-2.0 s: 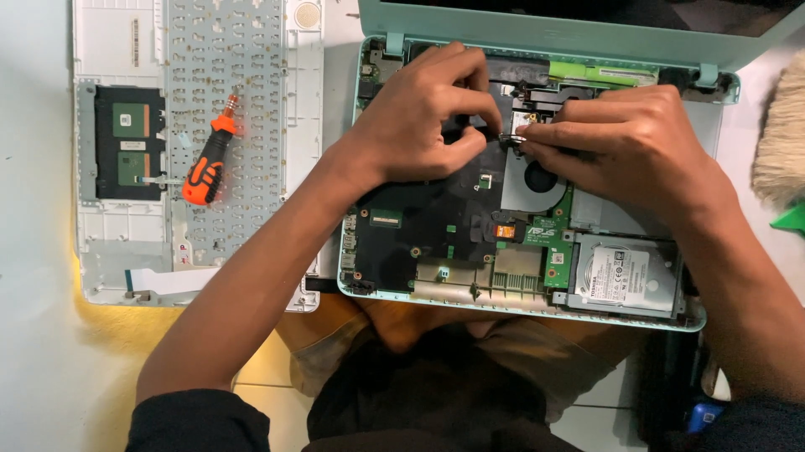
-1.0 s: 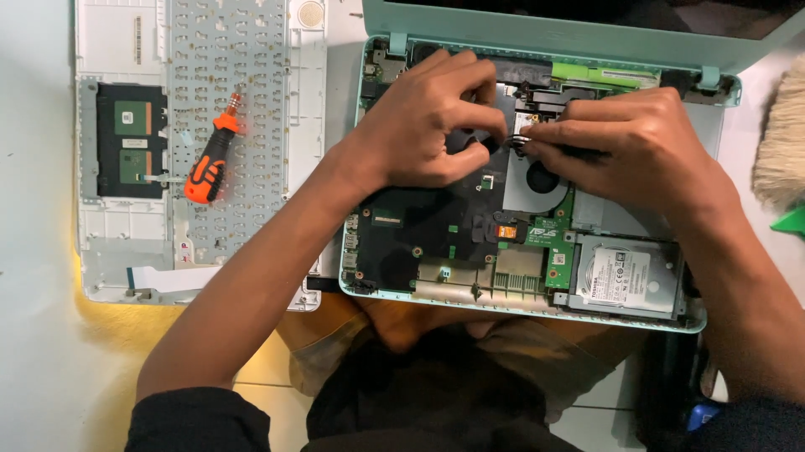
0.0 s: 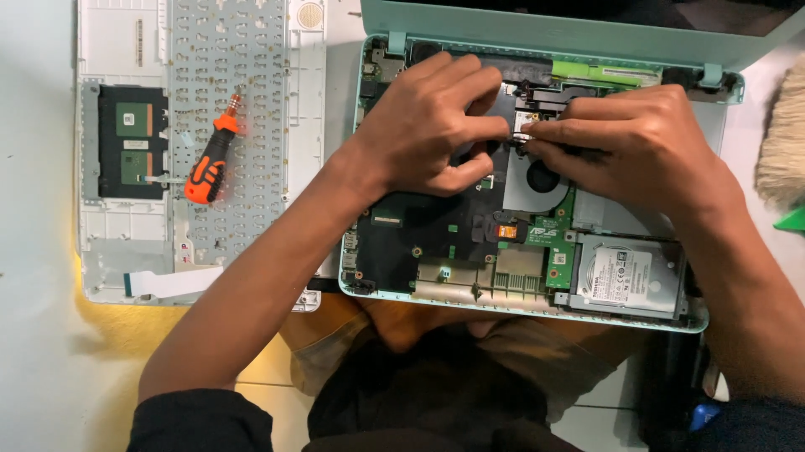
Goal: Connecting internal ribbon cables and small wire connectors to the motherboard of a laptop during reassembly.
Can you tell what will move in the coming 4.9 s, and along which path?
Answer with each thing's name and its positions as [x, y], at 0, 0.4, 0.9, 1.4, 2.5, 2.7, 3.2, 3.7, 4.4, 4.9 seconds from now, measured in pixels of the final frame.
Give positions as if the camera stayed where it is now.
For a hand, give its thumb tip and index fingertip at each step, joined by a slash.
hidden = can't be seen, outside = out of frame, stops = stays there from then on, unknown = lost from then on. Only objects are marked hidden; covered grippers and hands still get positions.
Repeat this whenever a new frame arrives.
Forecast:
black curved-tip tweezers: [574, 149] [572, 150] [572, 152] [574, 150] [572, 153] [572, 153] [573, 150] [588, 136] [608, 116] [604, 118]
left hand: [486, 149]/[478, 137] [475, 141]/[489, 122] [480, 149]/[484, 134] [484, 158]/[483, 139] [477, 147]/[485, 132] [479, 148]/[482, 134] [477, 139]/[494, 127] [485, 151]/[511, 123] [474, 134]/[491, 127] [474, 134]/[502, 131]
right hand: [529, 139]/[526, 129] [529, 137]/[528, 132] [531, 136]/[527, 130] [532, 137]/[529, 129] [529, 142]/[527, 134] [531, 140]/[527, 133] [531, 142]/[528, 129] [545, 129]/[541, 115] [558, 104]/[563, 97] [556, 106]/[560, 97]

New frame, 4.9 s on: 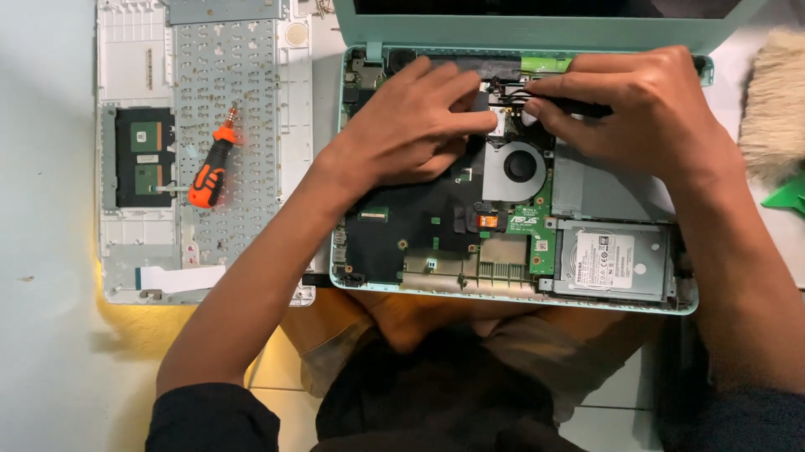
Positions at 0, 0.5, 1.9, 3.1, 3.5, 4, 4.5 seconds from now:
black curved-tip tweezers: [572, 107] [575, 112] [537, 141] stops
left hand: [454, 131]/[478, 126] [465, 132]/[485, 125] [455, 129]/[456, 133] stops
right hand: [526, 99]/[530, 91] [533, 106]/[531, 93] [499, 133]/[494, 126] stops

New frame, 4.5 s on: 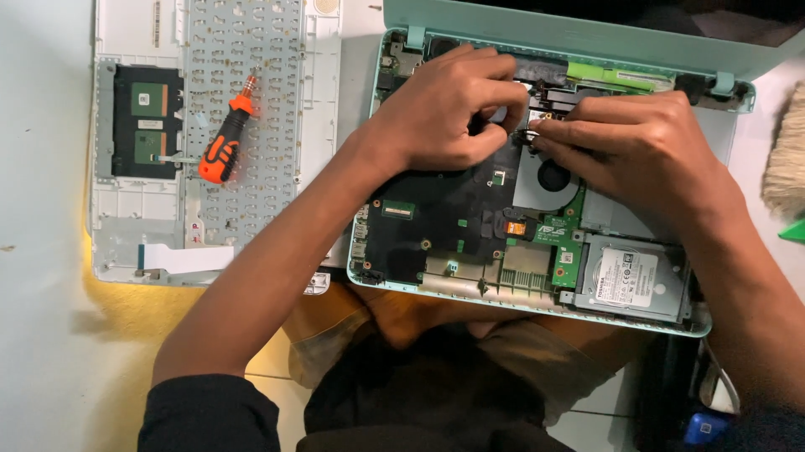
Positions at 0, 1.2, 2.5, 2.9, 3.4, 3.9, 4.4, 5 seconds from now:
black curved-tip tweezers: [579, 148] [663, 75] [616, 117] [617, 117] [619, 117] [620, 117] [624, 121] [620, 114]
left hand: [496, 124]/[500, 131] [488, 133]/[511, 133] [502, 139]/[534, 108] [502, 138]/[536, 104] [503, 136]/[532, 103] [502, 136]/[534, 101] [503, 140]/[549, 109] [504, 139]/[541, 109]
right hand: [539, 138]/[534, 127] [626, 54]/[629, 45] [574, 104]/[576, 98] [572, 105]/[575, 100] [573, 106]/[576, 100] [577, 107]/[578, 100] [580, 114]/[578, 106] [575, 107]/[579, 101]

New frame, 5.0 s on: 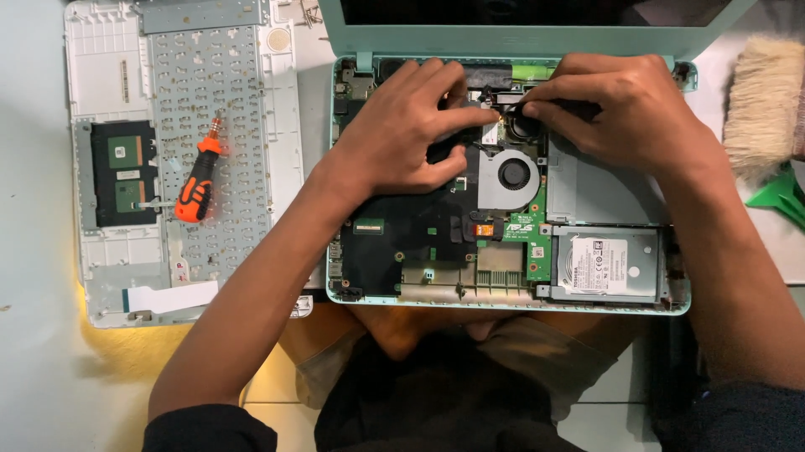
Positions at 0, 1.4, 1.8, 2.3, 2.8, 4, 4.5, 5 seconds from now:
black curved-tip tweezers: [570, 108] [571, 110] [573, 110] [577, 110] [576, 112] [572, 115] [570, 105] [578, 73]
left hand: [462, 145]/[492, 113] [465, 147]/[501, 116] [462, 145]/[497, 110] [462, 145]/[496, 112] [465, 149]/[499, 115] [456, 148]/[493, 119] [459, 148]/[493, 124] [458, 116]/[465, 76]
right hand: [526, 106]/[530, 100] [528, 105]/[531, 101] [529, 108]/[530, 100] [533, 108]/[533, 104] [532, 113]/[532, 103] [536, 104]/[535, 104] [537, 95]/[539, 94] [545, 70]/[548, 51]

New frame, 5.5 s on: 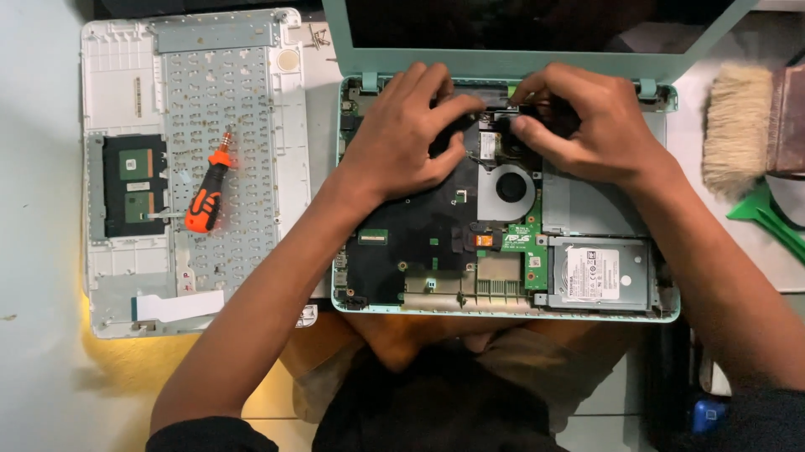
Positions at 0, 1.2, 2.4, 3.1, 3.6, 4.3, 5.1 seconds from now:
black curved-tip tweezers: [547, 113] [521, 122] [544, 90] [534, 98] [535, 97] [546, 92] [543, 90]
left hand: [459, 133]/[477, 103] [444, 121]/[463, 112] [448, 126]/[468, 110] [462, 107]/[490, 113] [456, 106]/[484, 111] [410, 127]/[368, 135] [436, 252]/[435, 209]
right hand: [516, 122]/[518, 104] [494, 124]/[486, 113] [525, 99]/[505, 92] [518, 107]/[502, 99] [518, 105]/[503, 101] [522, 104]/[503, 84] [515, 95]/[506, 84]

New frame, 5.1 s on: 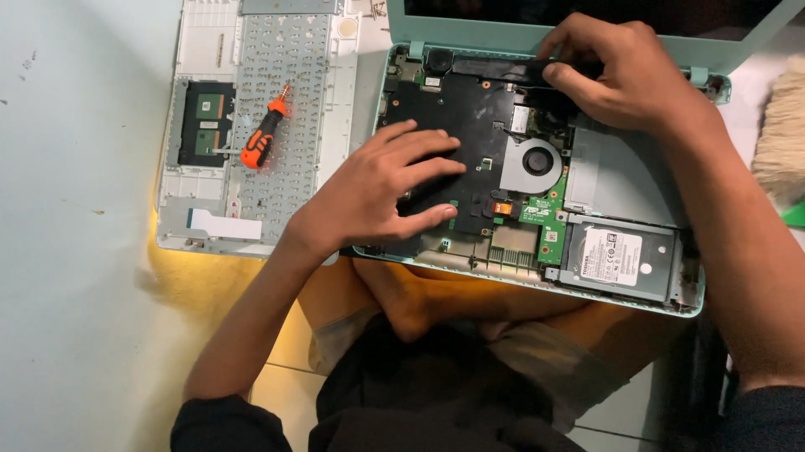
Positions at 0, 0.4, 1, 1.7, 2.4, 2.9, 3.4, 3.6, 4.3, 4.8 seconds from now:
black curved-tip tweezers: [579, 65] [582, 69] [584, 63] [613, 59] [583, 59] [594, 79] [595, 74] [585, 78] [591, 70] [592, 69]
left hand: [452, 207]/[456, 167] [483, 102]/[485, 99] [478, 53]/[489, 75] [478, 40]/[487, 67] [489, 89]/[506, 82] [486, 101]/[513, 88] [488, 127]/[534, 103] stops
right hand: [550, 69]/[543, 59] [553, 70]/[547, 62] [554, 70]/[542, 61] [569, 60]/[581, 67] [579, 51]/[591, 55] [573, 85]/[588, 73] [564, 93]/[582, 75] [563, 98]/[571, 86] [566, 91]/[575, 86] [569, 89]/[573, 85]

